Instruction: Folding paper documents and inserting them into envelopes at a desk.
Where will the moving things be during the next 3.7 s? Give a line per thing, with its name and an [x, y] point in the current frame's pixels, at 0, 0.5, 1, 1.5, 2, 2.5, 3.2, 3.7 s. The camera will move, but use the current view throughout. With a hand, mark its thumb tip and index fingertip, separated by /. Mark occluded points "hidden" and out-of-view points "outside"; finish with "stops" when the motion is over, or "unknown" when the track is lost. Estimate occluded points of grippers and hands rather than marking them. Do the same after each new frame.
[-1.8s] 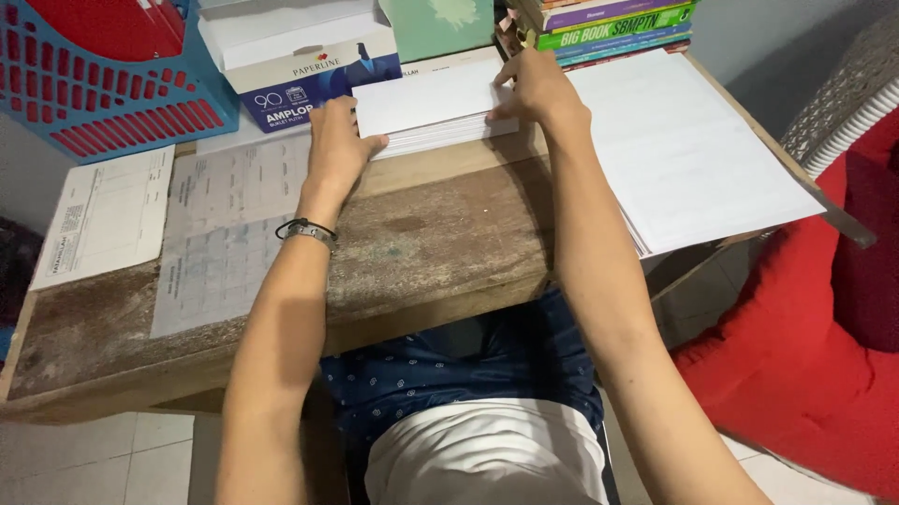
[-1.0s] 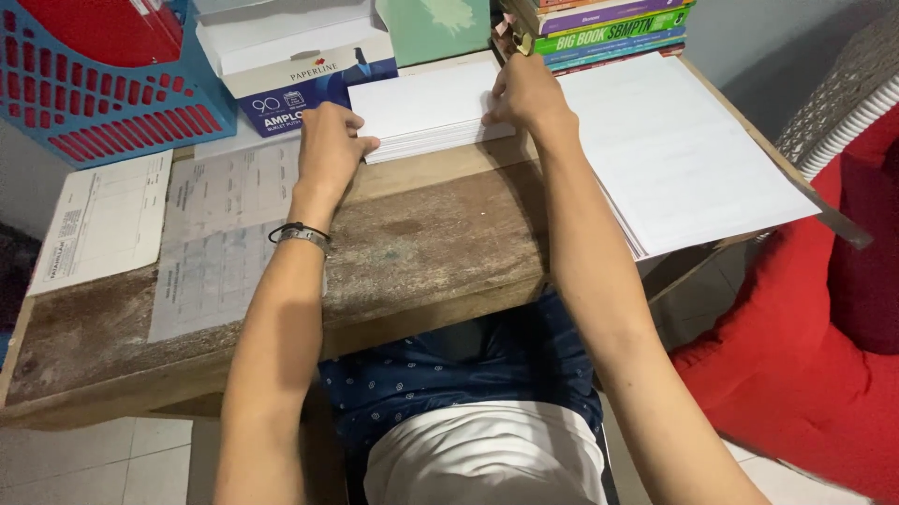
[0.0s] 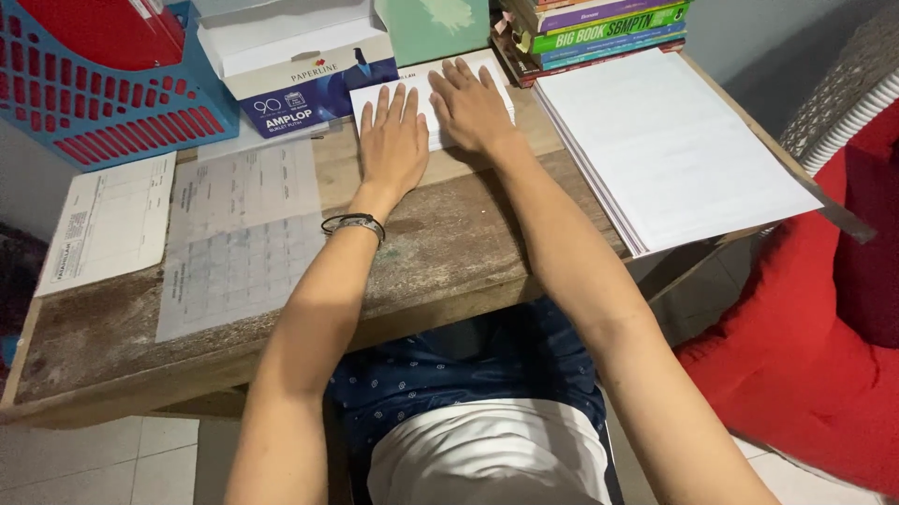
left hand: [423, 117]/[414, 88] [423, 117]/[415, 95] [423, 117]/[415, 97] [424, 115]/[416, 93] [424, 118]/[423, 108] [435, 118]/[424, 100] [441, 126]/[432, 102] [438, 121]/[428, 95]

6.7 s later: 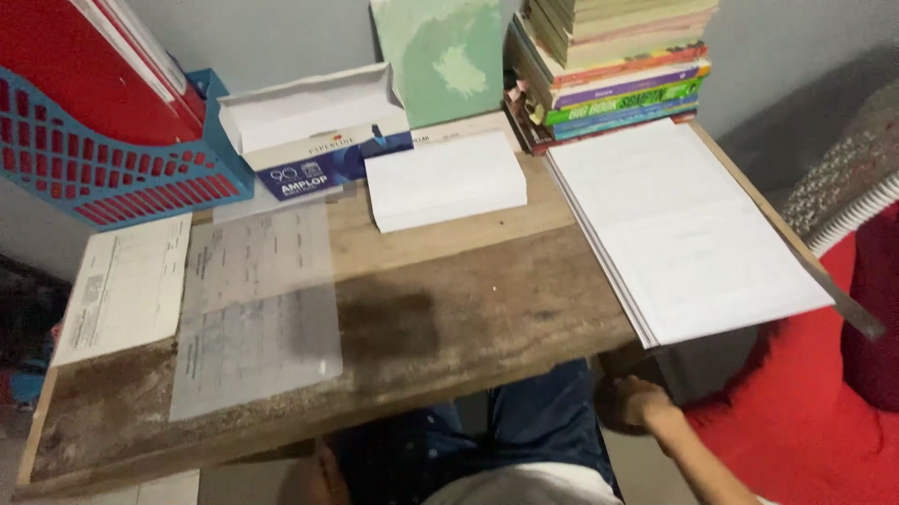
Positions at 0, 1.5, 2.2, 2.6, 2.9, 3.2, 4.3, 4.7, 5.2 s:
left hand: [323, 449]/[321, 449] [424, 349]/[412, 321] [423, 349]/[413, 322] [422, 347]/[412, 321] [422, 348]/[413, 322] [423, 347]/[415, 321] [420, 348]/[412, 321] stops
right hand: [612, 400]/[614, 395] [724, 341]/[710, 321] [703, 351]/[697, 328] [691, 336]/[698, 322] [694, 343]/[695, 327] [691, 337]/[696, 328] [752, 303]/[768, 359] [701, 332]/[690, 322] [731, 336]/[713, 305]

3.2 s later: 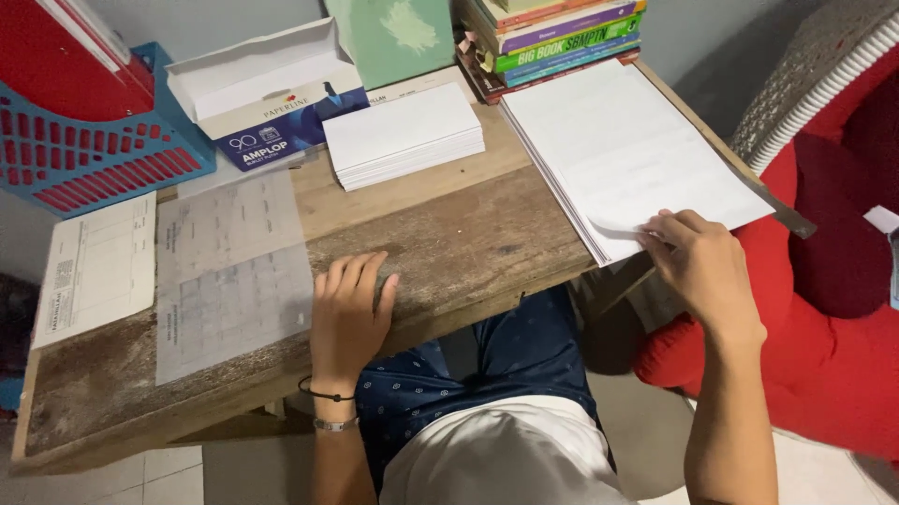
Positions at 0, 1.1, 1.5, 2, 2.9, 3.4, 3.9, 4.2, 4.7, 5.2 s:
white sheet of paper with a printed form: [632, 147] [642, 154] [634, 152] [633, 147] [593, 177] [456, 225] [445, 239] [431, 218] [433, 211] [435, 207]
left hand: [396, 278]/[385, 257] [392, 279]/[382, 256] [391, 279]/[382, 258] [388, 279]/[378, 259] [388, 278]/[377, 258] [408, 311]/[388, 265] [397, 329]/[414, 317] [394, 319]/[397, 309] [449, 304]/[433, 276] [485, 301]/[469, 250]
right hand: [642, 240]/[646, 232] [691, 198]/[709, 246] [650, 234]/[639, 225] [678, 235]/[658, 207] [654, 272]/[643, 249] [463, 307]/[436, 295] [544, 317]/[512, 286] [526, 281]/[523, 274] [515, 254]/[524, 264] [513, 253]/[523, 222]

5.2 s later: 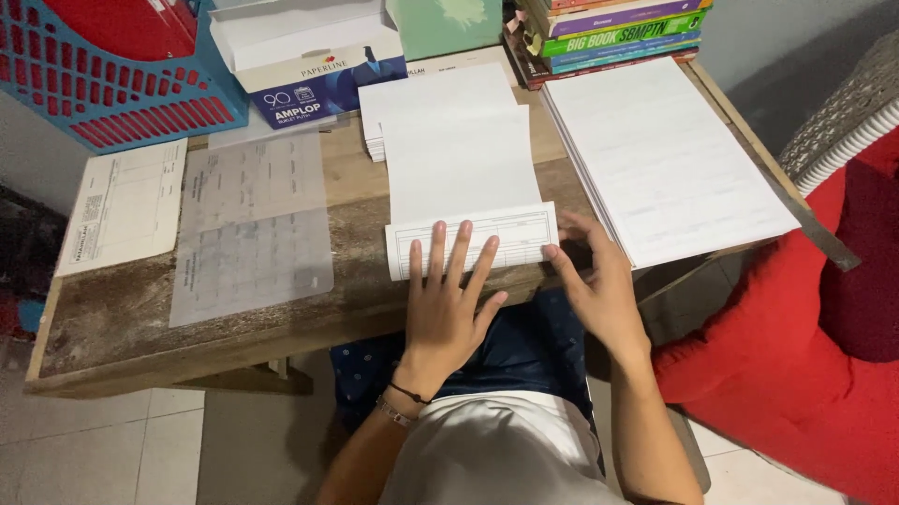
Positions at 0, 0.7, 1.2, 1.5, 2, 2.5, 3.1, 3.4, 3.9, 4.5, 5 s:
left hand: [506, 292]/[497, 239] [498, 276]/[491, 242] [484, 243]/[488, 211] [483, 243]/[489, 212] [484, 242]/[492, 213] [480, 242]/[495, 213] [479, 239]/[492, 212] [480, 239]/[494, 212] [480, 238]/[495, 212] [471, 241]/[485, 214] [403, 256]/[417, 220]
right hand: [543, 248]/[557, 217] [502, 261]/[490, 233] [492, 255]/[490, 231] [491, 254]/[490, 229] [492, 252]/[490, 226] [491, 248]/[490, 222] [491, 245]/[488, 220] [491, 246]/[487, 221] [490, 245]/[487, 220] [493, 245]/[487, 220] [538, 243]/[525, 217]

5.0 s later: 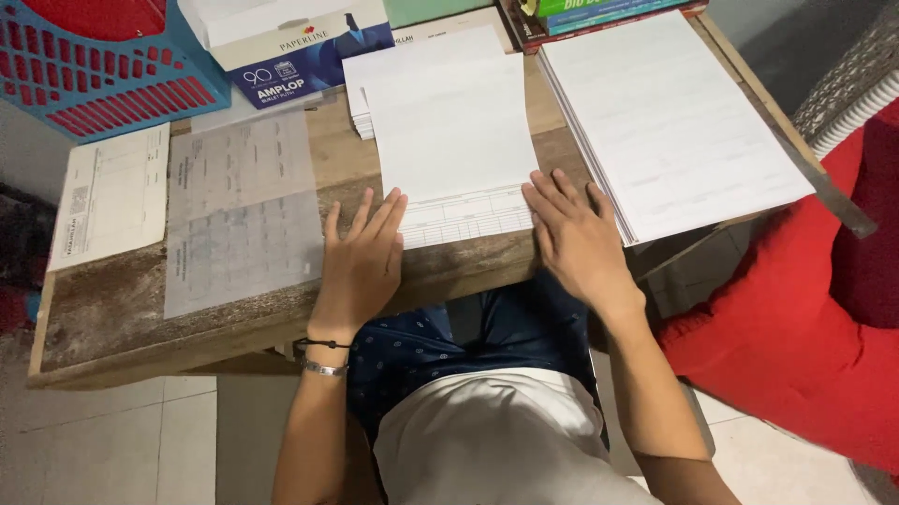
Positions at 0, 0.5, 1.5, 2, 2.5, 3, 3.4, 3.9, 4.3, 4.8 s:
white sheet of paper with a printed form: [457, 151] [453, 152] [388, 222] [452, 167] [458, 218] [450, 198] stops
left hand: [395, 237]/[408, 199] [391, 239]/[405, 198] [424, 281]/[401, 244] [412, 257]/[473, 222] [379, 294]/[408, 272] [409, 230]/[387, 196] [466, 223]/[457, 189] [461, 228]/[453, 195] stops
right hand: [535, 219]/[522, 192] [550, 224]/[519, 191] [461, 334]/[444, 312] [530, 279]/[526, 245] [526, 265]/[512, 254] [521, 218]/[553, 159] [517, 207]/[536, 164] [467, 225]/[464, 197] stops

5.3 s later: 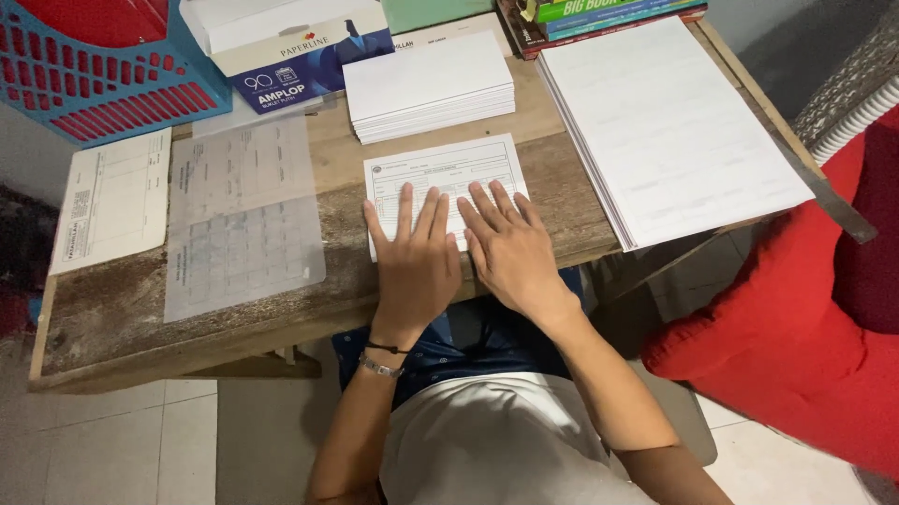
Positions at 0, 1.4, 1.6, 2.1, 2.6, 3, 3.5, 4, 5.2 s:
white sheet of paper with a printed form: [448, 195] [445, 197] [445, 197] [447, 197] [445, 198] [445, 198] [453, 216] [398, 264] [448, 223]
left hand: [450, 236]/[448, 197] [379, 251]/[380, 213] [379, 251]/[380, 214] [376, 251]/[376, 212] [376, 251]/[375, 212] [377, 252]/[374, 215] [378, 283]/[371, 260] [450, 316]/[380, 271] [376, 268]/[359, 219]
right hand: [467, 232]/[457, 204] [528, 232]/[502, 210] [528, 232]/[502, 209] [529, 232]/[501, 209] [529, 231]/[502, 208] [508, 240]/[500, 212] [515, 279]/[505, 239] [499, 298]/[473, 278] [530, 233]/[534, 202]

